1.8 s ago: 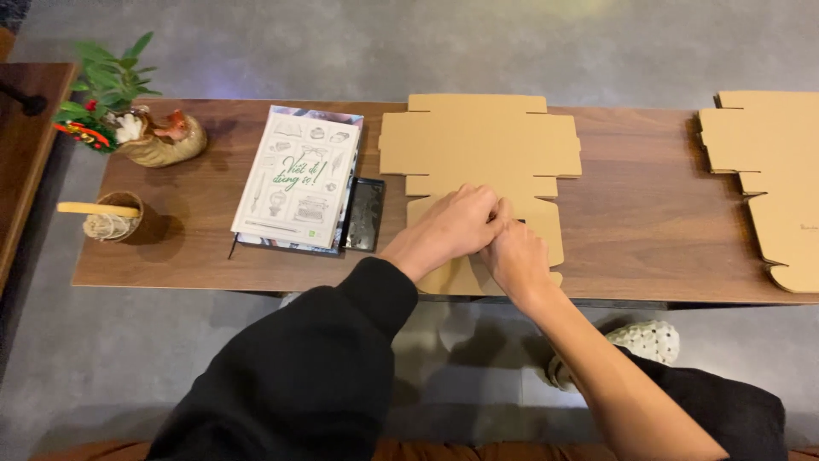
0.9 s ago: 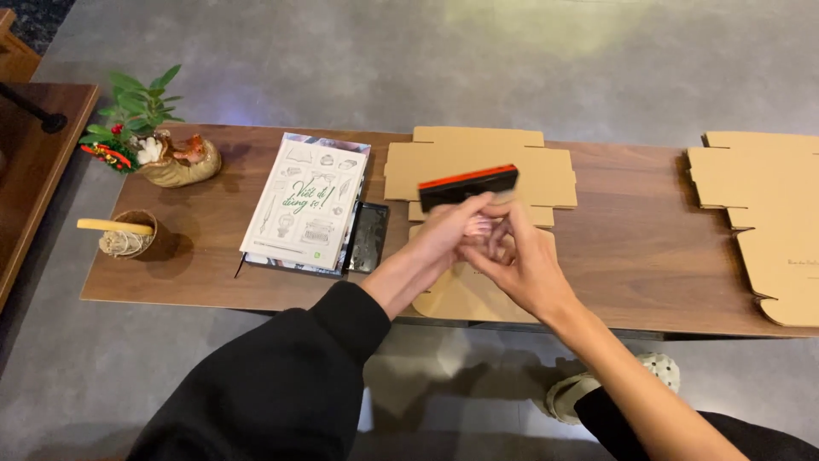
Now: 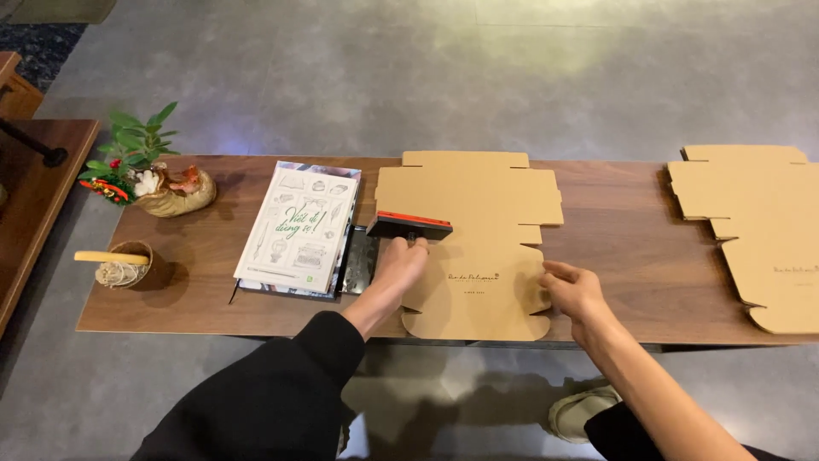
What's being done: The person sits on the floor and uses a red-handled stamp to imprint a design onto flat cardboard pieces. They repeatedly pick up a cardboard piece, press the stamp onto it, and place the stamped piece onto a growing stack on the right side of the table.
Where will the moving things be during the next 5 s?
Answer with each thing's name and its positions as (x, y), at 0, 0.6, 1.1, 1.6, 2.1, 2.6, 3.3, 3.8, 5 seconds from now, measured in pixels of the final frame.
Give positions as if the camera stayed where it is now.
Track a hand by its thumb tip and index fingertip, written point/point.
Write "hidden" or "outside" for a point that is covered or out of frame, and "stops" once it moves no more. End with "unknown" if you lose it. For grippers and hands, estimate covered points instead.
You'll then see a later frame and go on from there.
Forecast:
red and black stamp: (411, 228) (381, 191) (395, 174) (511, 203) (526, 226) (530, 235) (524, 228) (534, 216) (521, 210)
flat cardboard box blank: (471, 241) (488, 209) (566, 146) (704, 139) (807, 233) (770, 234) (765, 230) (750, 233) (759, 232)
left hand: (428, 240)/(415, 252) (435, 228)/(413, 215) (462, 188)/(442, 182) (557, 225)/(536, 236) (556, 243)/(564, 247) (548, 243)/(560, 255) (539, 242)/(553, 261) (551, 232)/(562, 253) (541, 230)/(550, 244)
right hand: (538, 278)/(545, 265) (576, 248)/(594, 229) (703, 243)/(628, 218) (748, 237)/(742, 247) outside outside outside (802, 307)/outside (722, 258)/(794, 243)

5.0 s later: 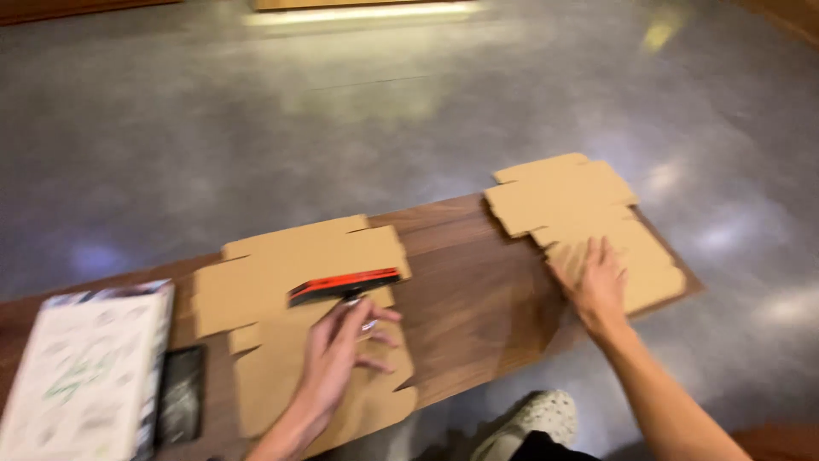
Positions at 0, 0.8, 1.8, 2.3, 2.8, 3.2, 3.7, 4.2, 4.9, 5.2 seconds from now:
red and black stamp: (344, 287) (270, 339) (376, 303) (339, 352) (341, 364) (337, 370) stops
left hand: (368, 302)/(385, 312) (285, 344)/(302, 373) (289, 451)/(314, 414) (293, 445)/(314, 418) (299, 445)/(315, 440) (298, 446)/(308, 440) (298, 445)/(306, 439) (303, 449)/(303, 433) (296, 453)/(304, 429) (293, 449)/(304, 428)
right hand: (553, 265)/(596, 236) (287, 391)/(298, 363) (389, 288)/(396, 313) (341, 354)/(348, 347) (340, 374)/(345, 373) (335, 380)/(341, 377) (327, 384)/(334, 380) (330, 384)/(335, 381) (332, 388)/(341, 387) (333, 391)/(342, 385)

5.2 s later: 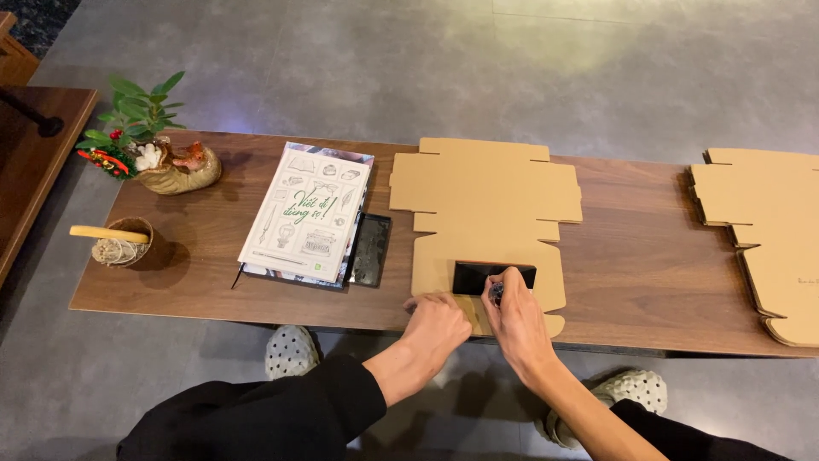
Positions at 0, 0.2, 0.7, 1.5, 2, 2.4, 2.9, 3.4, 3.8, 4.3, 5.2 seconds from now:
red and black stamp: (494, 279) (494, 279) (494, 279) (493, 280) (492, 281) (492, 280) (491, 274) (486, 271) (482, 269) (517, 229) (426, 232)
left hand: (426, 326)/(436, 314) (425, 330)/(435, 317) (428, 329)/(436, 316) (421, 334)/(435, 316) (427, 326)/(435, 317) (425, 332)/(435, 316) (425, 328)/(435, 315) (453, 292)/(458, 287) (473, 260)/(454, 275) (533, 213)/(512, 265) (436, 259)/(437, 251)
right hand: (486, 292)/(497, 291) (486, 292)/(497, 293) (485, 293)/(496, 294) (486, 292)/(498, 294) (484, 292)/(497, 295) (484, 291)/(496, 292) (487, 277)/(501, 277) (482, 269)/(500, 267) (479, 267)/(500, 266) (509, 264)/(523, 246) (535, 299)/(545, 300)

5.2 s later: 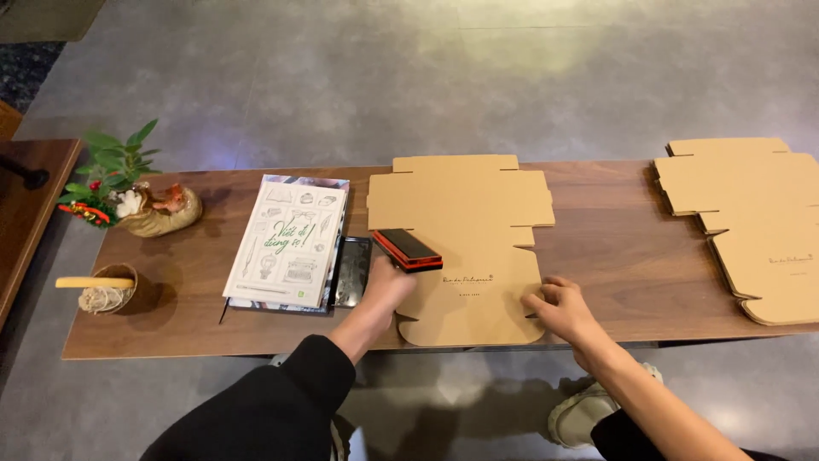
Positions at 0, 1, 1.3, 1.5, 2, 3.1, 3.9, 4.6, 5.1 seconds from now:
red and black stamp: (406, 250) (388, 222) (402, 201) (410, 195) (471, 215) (455, 232) (454, 228) (472, 224) (464, 236)
flat cardboard box blank: (463, 245) (478, 222) (517, 187) (530, 170) (522, 147) (768, 222) (757, 220) (745, 220) (745, 220)
left hand: (418, 274)/(419, 267) (410, 236)/(408, 234) (441, 193)/(427, 186) (446, 186)/(443, 175) (484, 215)/(494, 192) (490, 219)/(496, 229) (488, 221)/(492, 229) (498, 240)/(512, 240) (483, 251)/(485, 271)
right hand: (518, 304)/(529, 304) (580, 247)/(577, 239) (650, 210)/(604, 210) (702, 215)/(631, 256) (573, 240)/(567, 238) (779, 314)/(783, 302) (764, 300)/(761, 326) (502, 295)/(515, 259) (464, 279)/(464, 246)

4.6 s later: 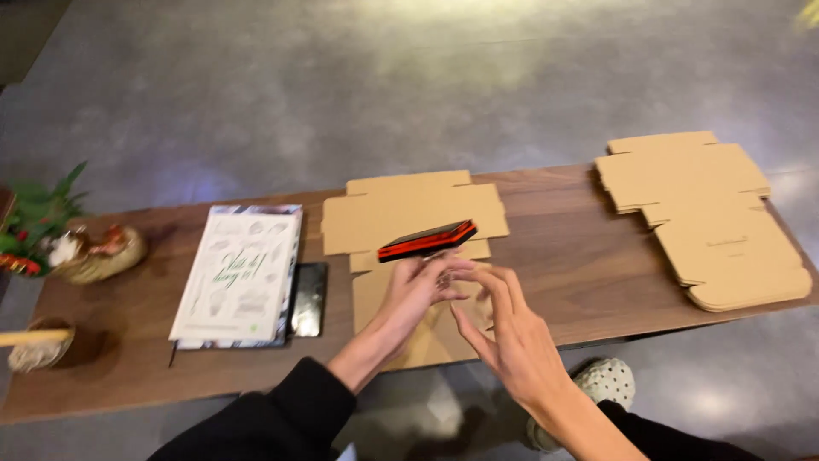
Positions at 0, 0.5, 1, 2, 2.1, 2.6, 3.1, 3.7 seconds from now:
red and black stamp: (427, 242) (420, 254) (519, 250) (462, 258) (452, 272) (439, 291) (434, 299) (433, 302)
left hand: (453, 256)/(469, 254) (440, 268)/(443, 288) (405, 377)/(396, 341) (387, 357)/(395, 358) (388, 357)/(394, 359) (393, 355)/(394, 363) (393, 355)/(394, 364) (377, 359)/(390, 368)
right hand: (461, 311)/(469, 274) (424, 297)/(421, 264) (506, 238)/(514, 236) (477, 254)/(485, 260) (460, 268)/(471, 273) (435, 293)/(441, 300) (430, 300)/(436, 307) (428, 306)/(438, 311)

